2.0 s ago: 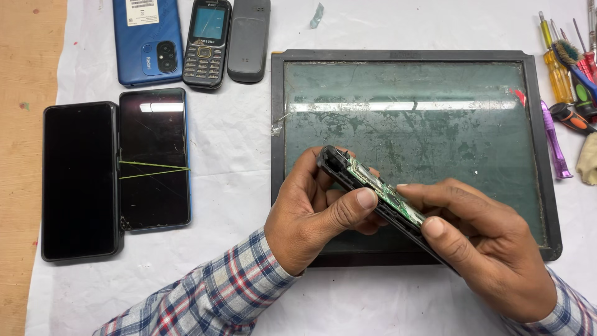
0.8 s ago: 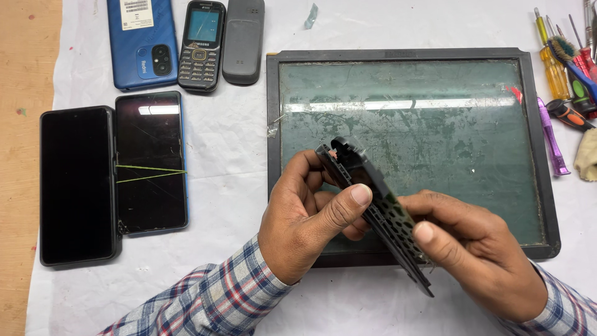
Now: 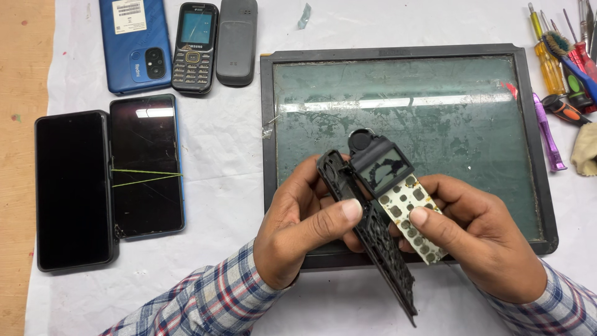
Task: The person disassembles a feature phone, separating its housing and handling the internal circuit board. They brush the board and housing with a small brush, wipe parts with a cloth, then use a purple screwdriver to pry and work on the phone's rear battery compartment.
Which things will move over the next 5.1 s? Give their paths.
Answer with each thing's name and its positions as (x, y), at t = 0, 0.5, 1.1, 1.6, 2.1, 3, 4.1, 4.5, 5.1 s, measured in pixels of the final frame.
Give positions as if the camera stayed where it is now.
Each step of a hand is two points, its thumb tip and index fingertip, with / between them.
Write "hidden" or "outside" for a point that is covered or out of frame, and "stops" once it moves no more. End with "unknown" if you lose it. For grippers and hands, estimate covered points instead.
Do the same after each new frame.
black feature phone front housing: (370, 231) (361, 236) (339, 227) (338, 238) (346, 238) (361, 236) (365, 237) stops
green phone circuit board with screen: (399, 196) (402, 202) (391, 192) (398, 201) (395, 200) (385, 211) (375, 220) (382, 217) (381, 218)
left hand: (348, 208)/(358, 169) (344, 232)/(361, 167) (322, 206)/(330, 151) (324, 226)/(327, 166) (334, 228)/(333, 169) (351, 222)/(340, 168) (356, 223)/(348, 162) (356, 225)/(348, 156) (350, 227)/(348, 151)
right hand: (423, 215)/(399, 199) (417, 191)/(398, 202) (429, 194)/(387, 175) (440, 207)/(396, 189) (444, 210)/(394, 194) (421, 236)/(383, 203) (402, 264)/(381, 209) (404, 261)/(387, 201) (401, 261)/(393, 200)

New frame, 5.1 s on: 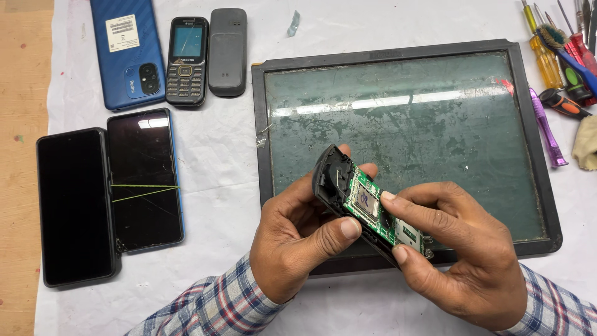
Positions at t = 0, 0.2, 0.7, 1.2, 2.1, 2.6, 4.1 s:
black feature phone front housing: (367, 228) (369, 227) (370, 216) (371, 211) (379, 234) (376, 241) (382, 222)
green phone circuit board with screen: (381, 214) (382, 211) (386, 209) (382, 207) (384, 240) (380, 248) (384, 234)
left hand: (352, 222)/(349, 154) (358, 225)/(349, 151) (366, 226)/(354, 149) (359, 213)/(366, 166) (361, 223)/(371, 187) (363, 222)/(364, 194) (355, 260)/(370, 227)
right hand: (401, 252)/(391, 197) (402, 252)/(392, 195) (410, 248)/(398, 193) (399, 248)/(394, 190) (405, 242)/(402, 220) (401, 256)/(389, 231) (435, 220)/(424, 189)

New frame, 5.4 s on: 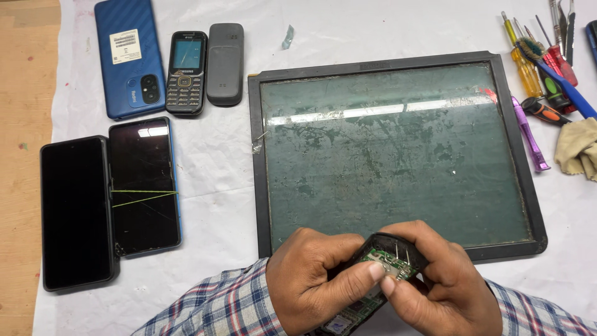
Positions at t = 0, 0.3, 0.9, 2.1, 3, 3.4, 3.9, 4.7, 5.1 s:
black feature phone front housing: (359, 289) (359, 288) (357, 287) (381, 215) (385, 197) (381, 196) (373, 177) (370, 190) (371, 188)
green phone circuit board with screen: (360, 297) (359, 295) (357, 293) (384, 220) (389, 207) (386, 202) (379, 175) (376, 188) (376, 187)
left hand: (378, 271)/(372, 287) (375, 268)/(368, 289) (374, 270)/(371, 282) (361, 240)/(374, 227) (358, 231)/(359, 206) (354, 229)/(343, 188) (341, 218)/(317, 147) (346, 234)/(324, 142) (332, 224)/(314, 151)
right hand: (394, 286)/(377, 252) (390, 280)/(379, 249) (411, 277)/(379, 249) (429, 208)/(423, 175) (433, 192)/(431, 179) (428, 187)/(431, 161) (429, 194)/(441, 121) (417, 215)/(420, 152) (393, 210)/(391, 153)

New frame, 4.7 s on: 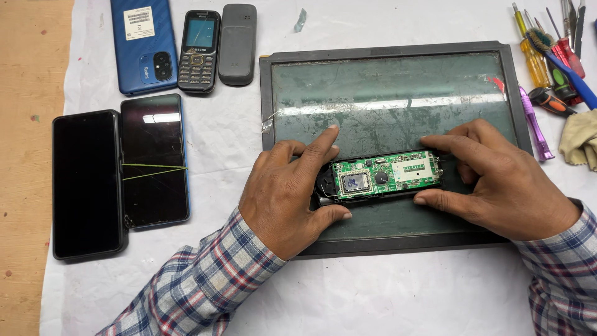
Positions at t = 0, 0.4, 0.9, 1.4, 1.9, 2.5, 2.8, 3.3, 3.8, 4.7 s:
black feature phone front housing: (375, 177) (376, 175) (377, 184) (376, 193) stops
green phone circuit board with screen: (381, 175) (382, 173) (382, 183) stops
left hand: (350, 219)/(332, 127) (337, 208)/(322, 135) (327, 214)/(328, 157) (327, 222)/(335, 173) (332, 232)/(345, 191) (335, 221)/(342, 199) (334, 220)/(345, 189) (335, 227)/(344, 198) (334, 224)/(343, 199) (313, 210)/(319, 162)
right hand: (420, 204)/(425, 143) (397, 197)/(398, 140) (389, 208)/(384, 157) (387, 220)/(382, 169) (389, 227)/(370, 188) (389, 219)/(365, 193) (390, 216)/(372, 189) (406, 216)/(387, 198) (401, 219)/(383, 205) (388, 219)/(359, 192)

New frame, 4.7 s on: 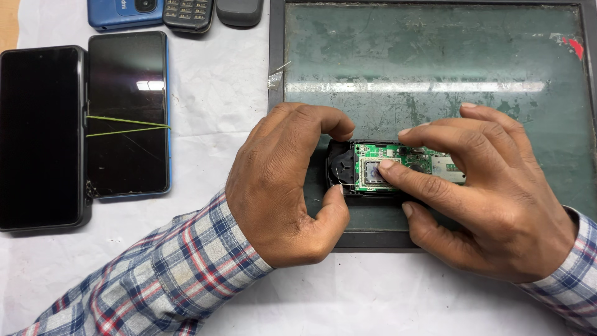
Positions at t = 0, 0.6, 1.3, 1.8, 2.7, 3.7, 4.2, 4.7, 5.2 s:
black feature phone front housing: (407, 170) (409, 171) (395, 174) (388, 180) (408, 179) (402, 174) stops
green phone circuit board with screen: (414, 166) (416, 170) (398, 175) (392, 180) (415, 178) (408, 173) (407, 175) (407, 170) (407, 170)
left hand: (327, 191)/(343, 126) (326, 188)/(339, 122) (312, 194)/(327, 162) (311, 197)/(322, 167) (333, 208)/(349, 132) (342, 204)/(352, 113) (337, 205)/(349, 115) (338, 209)/(352, 113) (334, 201)/(347, 124)
right hand: (416, 209)/(385, 172) (414, 206)/(406, 156) (396, 212)/(387, 162) (391, 214)/(384, 161) (412, 215)/(420, 139) (415, 204)/(418, 130) (409, 210)/(411, 133) (411, 208)/(415, 131) (410, 209)/(415, 128)

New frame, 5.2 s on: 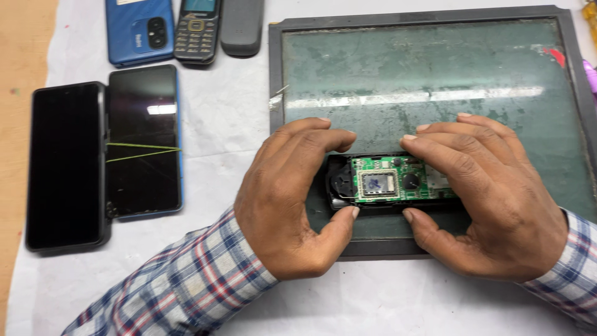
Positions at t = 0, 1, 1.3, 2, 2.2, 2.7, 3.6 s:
left hand: (339, 211)/(346, 138) (334, 213)/(342, 138) (330, 146)/(285, 63) (239, 100)/(149, 24) (193, 87)/(83, 14) (207, 87)/(109, 18) (313, 150)/(304, 133)

